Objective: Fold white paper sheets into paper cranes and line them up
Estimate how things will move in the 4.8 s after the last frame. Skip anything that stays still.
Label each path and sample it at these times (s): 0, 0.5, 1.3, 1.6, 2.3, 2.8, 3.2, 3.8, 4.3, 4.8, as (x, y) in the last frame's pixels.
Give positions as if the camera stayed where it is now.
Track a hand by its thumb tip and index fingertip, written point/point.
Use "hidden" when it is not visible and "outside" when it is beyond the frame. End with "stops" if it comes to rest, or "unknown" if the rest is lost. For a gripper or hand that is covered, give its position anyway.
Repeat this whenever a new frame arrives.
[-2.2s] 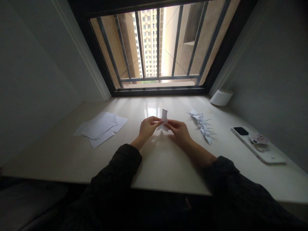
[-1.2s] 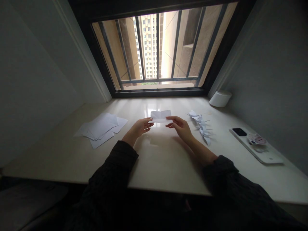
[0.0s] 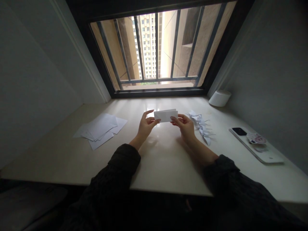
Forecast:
white square origami paper: (166, 116) (164, 121) (164, 124) (165, 124) (164, 125) (165, 121) (166, 122) (164, 122) stops
left hand: (160, 120)/(154, 112) (162, 121)/(160, 117) (164, 123)/(162, 117) (164, 123)/(163, 117) (163, 123)/(162, 117) (162, 121)/(160, 115) (164, 121)/(162, 118) (162, 120)/(160, 116) (166, 124)/(165, 126) (163, 125)/(162, 125)
right hand: (172, 117)/(174, 117) (169, 120)/(171, 116) (171, 120)/(171, 115) (171, 120)/(172, 114) (171, 120)/(171, 115) (166, 124)/(167, 123) (166, 123)/(168, 128) (166, 125)/(168, 129) (168, 121)/(168, 125) (173, 118)/(173, 120)

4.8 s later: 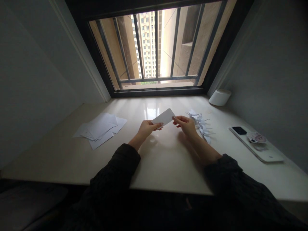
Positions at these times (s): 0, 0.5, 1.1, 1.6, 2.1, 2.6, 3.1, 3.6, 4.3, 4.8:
left hand: (163, 124)/(162, 124) (163, 123)/(161, 124) (162, 125)/(160, 124) (164, 124)/(163, 125) (159, 118)/(158, 121) (156, 116)/(159, 121) (156, 116)/(159, 120) (150, 113)/(155, 114) (154, 115)/(152, 113) (153, 115)/(152, 116)
right hand: (173, 117)/(173, 120) (174, 116)/(173, 120) (167, 124)/(168, 124) (165, 125)/(167, 130) (165, 124)/(167, 128) (166, 124)/(167, 128) (166, 124)/(167, 128) (165, 124)/(167, 128) (167, 123)/(168, 126) (172, 117)/(173, 113)

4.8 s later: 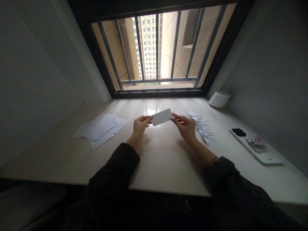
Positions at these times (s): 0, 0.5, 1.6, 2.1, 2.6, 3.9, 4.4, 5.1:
white square origami paper: (162, 117) (161, 119) (165, 123) (164, 126) (163, 125) (162, 123) (165, 122) (162, 122)
left hand: (153, 116)/(152, 117) (153, 116)/(152, 118) (159, 121)/(160, 124) (160, 121)/(160, 124) (157, 120)/(158, 123) (153, 117)/(155, 121) (156, 122)/(157, 121) (156, 121)/(154, 116)
right hand: (172, 119)/(173, 114) (170, 121)/(171, 121) (175, 116)/(174, 122) (169, 120)/(167, 124) (170, 120)/(169, 124) (170, 122)/(169, 120) (172, 120)/(171, 117) (170, 121)/(171, 116)

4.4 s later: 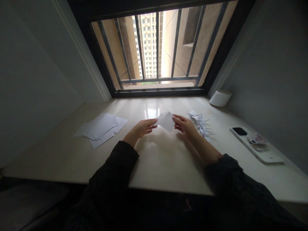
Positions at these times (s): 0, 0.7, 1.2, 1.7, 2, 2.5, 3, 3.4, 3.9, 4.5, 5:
left hand: (157, 121)/(158, 120) (157, 120)/(155, 115) (160, 121)/(157, 114) (159, 120)/(156, 113) (160, 120)/(159, 114) (160, 121)/(157, 119) (166, 125)/(166, 121) (165, 126)/(164, 121) (164, 123)/(164, 119) (162, 120)/(161, 118) (164, 122)/(163, 121)
right hand: (173, 119)/(172, 116) (171, 120)/(172, 114) (170, 122)/(170, 115) (167, 127)/(169, 114) (168, 125)/(171, 113) (167, 125)/(170, 113) (167, 125)/(169, 113) (168, 122)/(166, 115) (166, 125)/(165, 116) (164, 129)/(167, 114) (166, 126)/(167, 117)

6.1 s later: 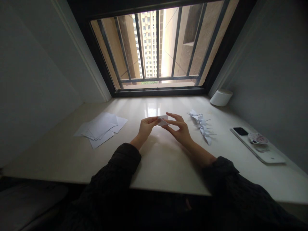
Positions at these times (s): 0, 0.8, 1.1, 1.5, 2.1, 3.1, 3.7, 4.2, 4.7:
left hand: (161, 120)/(161, 118) (158, 117)/(159, 115) (158, 117)/(159, 116) (163, 121)/(162, 120) (165, 124)/(164, 122) stops
right hand: (164, 127)/(163, 120) (164, 126)/(165, 126) (164, 127)/(165, 128) (169, 121)/(170, 119) (168, 122)/(168, 118) (168, 122)/(168, 117) (166, 124)/(165, 125) (166, 125)/(167, 128) (167, 124)/(168, 128)

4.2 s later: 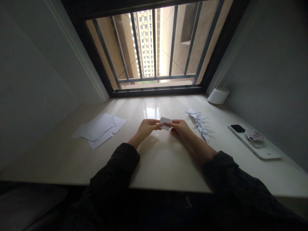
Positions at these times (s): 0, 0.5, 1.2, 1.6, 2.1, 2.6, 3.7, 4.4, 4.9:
white square origami paper: (165, 123) (164, 123) (163, 124) (164, 124) (162, 125) (161, 123) (165, 123) (160, 118) (162, 119)
left hand: (164, 125)/(163, 122) (163, 124)/(162, 123) (161, 121)/(162, 122) (162, 121)/(163, 123) (160, 122)/(160, 124) (160, 121)/(160, 124) (165, 124)/(165, 128) (161, 121)/(163, 125) (163, 121)/(164, 125)
right hand: (165, 124)/(166, 126) (165, 123)/(167, 127) (165, 124)/(167, 128) (164, 125)/(165, 127) (165, 123)/(165, 127) (166, 121)/(165, 124) (169, 119)/(169, 123) (163, 123)/(164, 124) (165, 122)/(164, 125)

